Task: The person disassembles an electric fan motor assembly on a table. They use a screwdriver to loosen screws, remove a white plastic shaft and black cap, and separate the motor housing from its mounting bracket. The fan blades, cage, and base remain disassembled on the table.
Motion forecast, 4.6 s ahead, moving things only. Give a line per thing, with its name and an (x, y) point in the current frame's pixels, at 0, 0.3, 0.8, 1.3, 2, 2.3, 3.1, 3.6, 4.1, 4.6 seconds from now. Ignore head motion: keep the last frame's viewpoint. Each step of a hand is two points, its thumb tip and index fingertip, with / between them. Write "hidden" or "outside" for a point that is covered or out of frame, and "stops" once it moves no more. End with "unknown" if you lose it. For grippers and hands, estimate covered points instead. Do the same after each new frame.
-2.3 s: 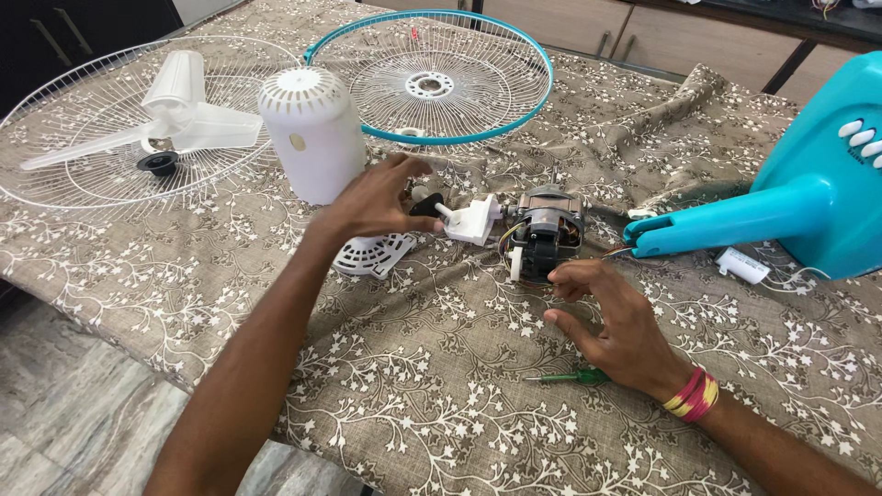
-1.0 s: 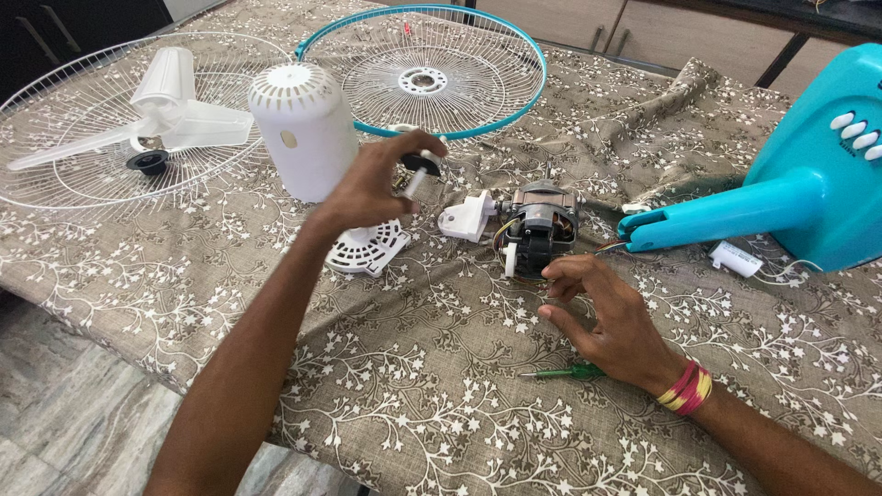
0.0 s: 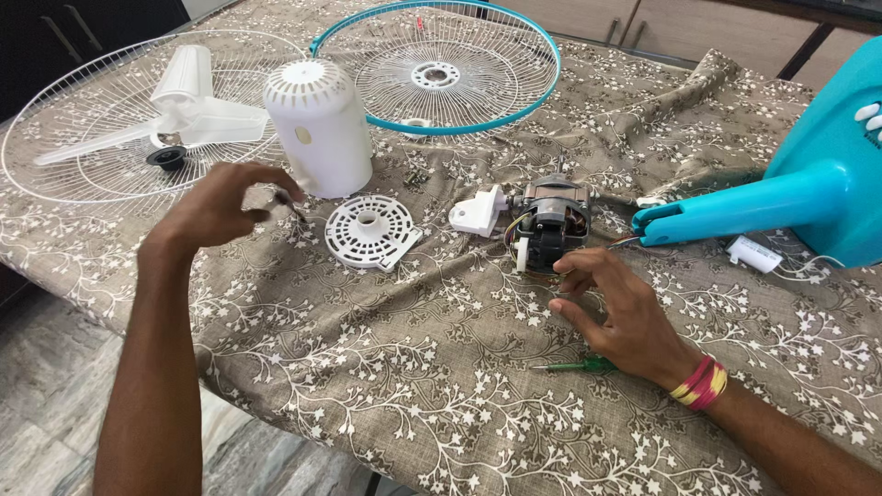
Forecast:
black cap with white plastic shaft: (288, 205) (266, 206) (274, 208) (276, 209) (269, 205) (274, 210) (290, 205) stops
fan motor with white mounting bracket: (553, 222) (553, 222) (553, 222) (553, 222) (553, 222) (553, 222) (561, 222) (556, 215) (569, 204) (573, 188)
left hand: (271, 222)/(301, 199) (266, 211)/(276, 176) (272, 246)/(282, 192) (275, 250)/(280, 207) (279, 250)/(283, 188) (274, 257)/(296, 194) (540, 286)/(560, 223) (537, 257)/(521, 215) (580, 260)/(553, 170) (592, 211)/(578, 144)
right hand: (551, 307)/(559, 267) (551, 307)/(559, 267) (550, 306)/(558, 267) (549, 305)/(556, 266) (547, 305)/(556, 263) (552, 301)/(562, 262) (587, 267)/(596, 242) (578, 282)/(588, 207) (599, 260)/(616, 192) (595, 280)/(626, 184)

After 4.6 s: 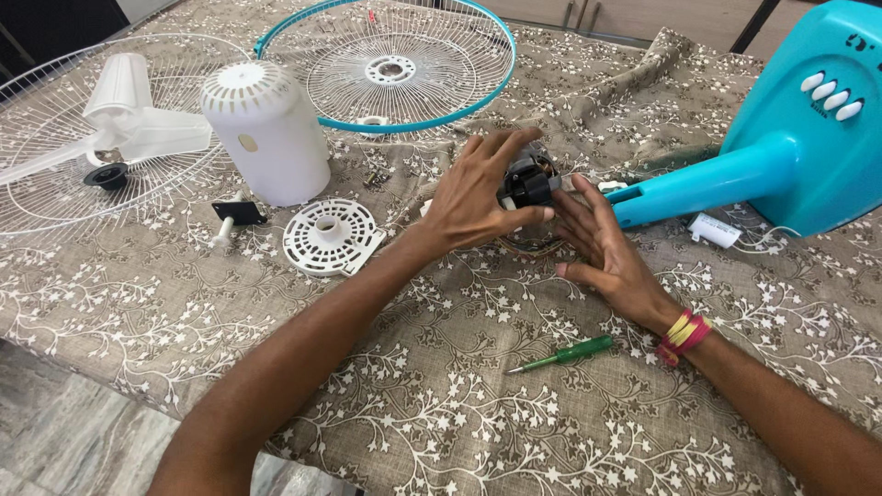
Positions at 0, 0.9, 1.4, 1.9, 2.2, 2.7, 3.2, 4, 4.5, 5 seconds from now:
fan motor with white mounting bracket: (526, 180) (531, 202) (523, 190) (528, 192) (521, 195) (523, 194) (518, 193) (521, 192) (528, 190) (529, 189)
left hand: (545, 203)/(529, 136) (515, 166)/(512, 150) (520, 172)/(487, 168) (500, 273)/(499, 158) (469, 240)/(501, 158) (493, 265)/(486, 147) (493, 247)/(460, 164) (493, 238)/(467, 215) (496, 238)/(478, 236) (505, 247)/(473, 207)
right hand: (554, 272)/(579, 173) (530, 271)/(571, 187) (564, 228)/(588, 175) (551, 243)/(584, 188) (542, 244)/(565, 195) (547, 243)/(568, 198) (544, 244)/(569, 200) (550, 240)/(577, 196) (557, 230)/(581, 181) (562, 226)/(587, 174)

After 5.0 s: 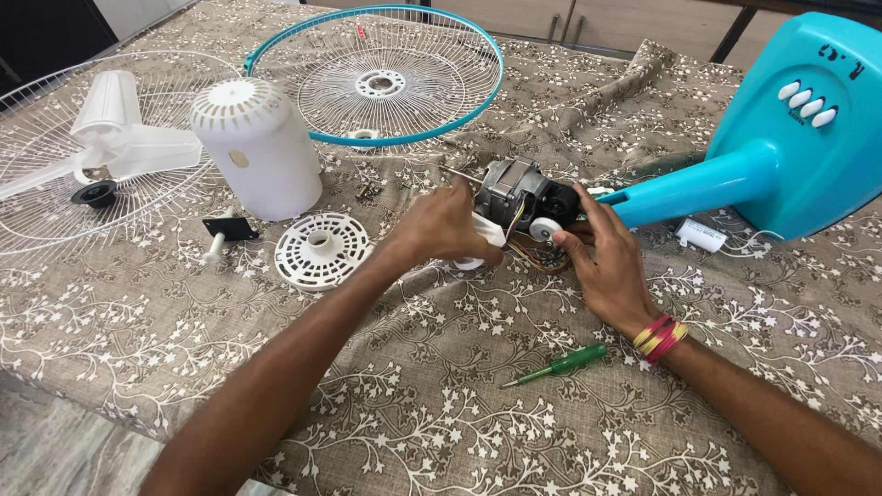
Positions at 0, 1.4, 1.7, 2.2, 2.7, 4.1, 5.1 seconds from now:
fan motor with white mounting bracket: (521, 198) (513, 186) (513, 190) (511, 201) (503, 201) (496, 138) (520, 154)
left hand: (499, 256)/(466, 217) (507, 232)/(483, 216) (506, 181)/(457, 197) (540, 146)/(502, 185) (512, 161)/(521, 170) (494, 89)/(490, 106) (514, 107)/(515, 121)
right hand: (554, 235)/(577, 183) (556, 254)/(577, 179) (560, 259)/(575, 177) (558, 230)/(568, 182) (554, 224)/(560, 184) (549, 236)/(588, 185) (571, 220)/(575, 198)

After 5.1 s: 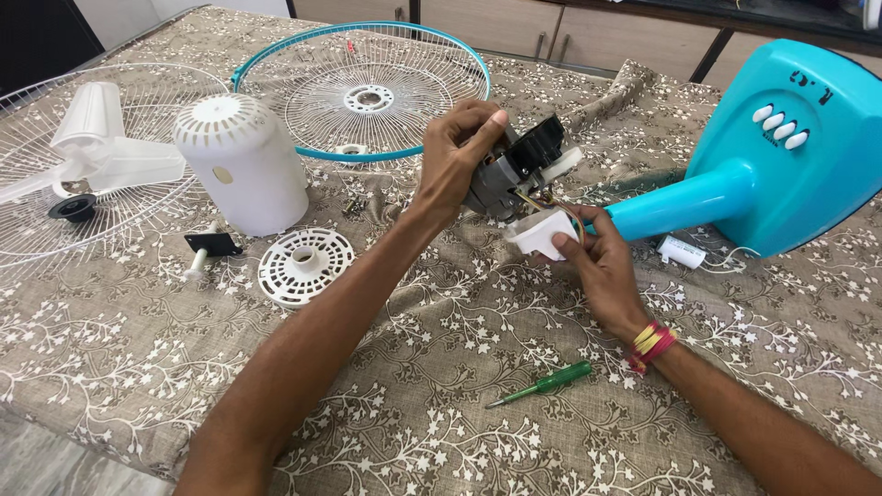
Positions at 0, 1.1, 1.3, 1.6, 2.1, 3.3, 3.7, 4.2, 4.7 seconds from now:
fan motor with white mounting bracket: (507, 169) (501, 170) (500, 170) (504, 170) (495, 171) (499, 172) (486, 174) (483, 202) (494, 200)
left hand: (501, 124)/(503, 137) (494, 127)/(497, 140) (500, 125)/(496, 139) (509, 128)/(502, 137) (488, 129)/(494, 140) (504, 130)/(502, 141) (481, 140)/(487, 149) (488, 175)/(495, 183) (505, 164)/(496, 183)
right hand: (557, 235)/(561, 212) (528, 265)/(570, 217) (535, 254)/(566, 232) (560, 241)/(556, 221) (542, 244)/(541, 212) (543, 252)/(544, 234) (550, 246)/(541, 240) (532, 267)/(527, 265) (563, 226)/(566, 212)

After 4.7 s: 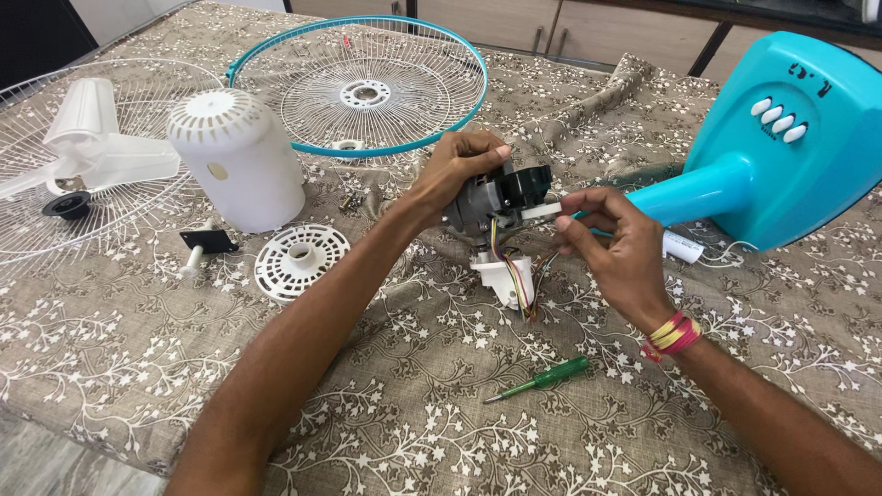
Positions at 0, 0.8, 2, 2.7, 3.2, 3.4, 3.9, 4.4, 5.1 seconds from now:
fan motor with white mounting bracket: (493, 196) (493, 206) (485, 222) (493, 242) stops
green screwdriver: (540, 379) (540, 379) (560, 348) (592, 240) (583, 252) (572, 271) (576, 282) stops
left hand: (505, 160)/(495, 179) (515, 163)/(491, 185) (505, 207)/(505, 197) (515, 207)/(523, 215) (511, 208)/(517, 208) (515, 204)/(509, 209) (518, 182)/(493, 213) (518, 176)/(478, 191) (514, 222)/(502, 198)
right hand: (563, 222)/(566, 208) (558, 235)/(560, 188) (568, 361)/(561, 347) (601, 253)/(608, 230) (574, 261)/(585, 247) (566, 282)/(594, 273) (561, 247)/(555, 251) (536, 257)/(545, 284) (541, 253)/(546, 267)

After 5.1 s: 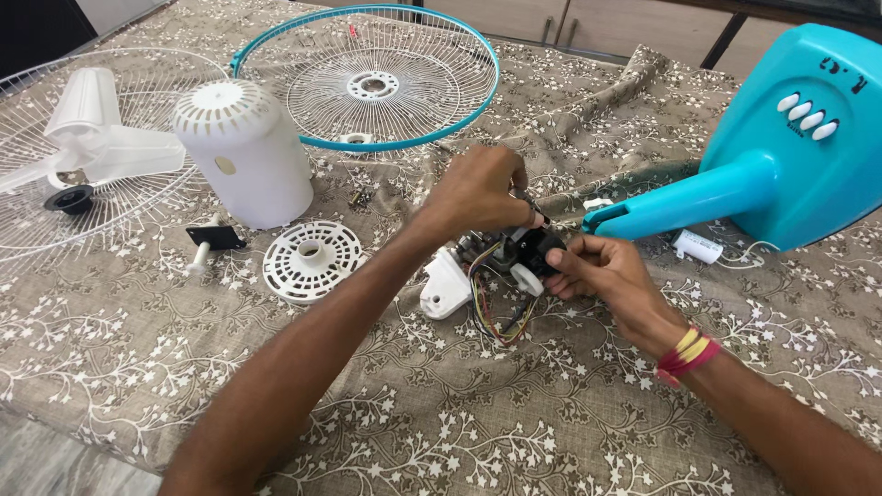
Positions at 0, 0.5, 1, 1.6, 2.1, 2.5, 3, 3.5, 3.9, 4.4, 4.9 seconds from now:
fan motor with white mounting bracket: (510, 244) (586, 186) (560, 201) (517, 193) (514, 191) (498, 183) (474, 187) (465, 198) (463, 200) (448, 214) (431, 210)
left hand: (527, 222)/(514, 196) (617, 160)/(561, 121) (571, 163)/(533, 138) (515, 150)/(499, 151) (512, 148)/(498, 147) (484, 141)/(490, 145) (457, 151)/(465, 153) (451, 171)/(453, 170) (444, 178)/(448, 171) (491, 208)/(467, 168) (451, 187)/(455, 175)
right hand: (554, 254)/(559, 268) (595, 232)/(664, 192) (557, 256)/(652, 212) (577, 233)/(624, 188) (544, 269)/(550, 240) (520, 289)/(540, 238) (525, 284)/(528, 231) (526, 280)/(529, 236) (519, 282)/(529, 245) (527, 273)/(533, 248) (538, 265)/(540, 228)

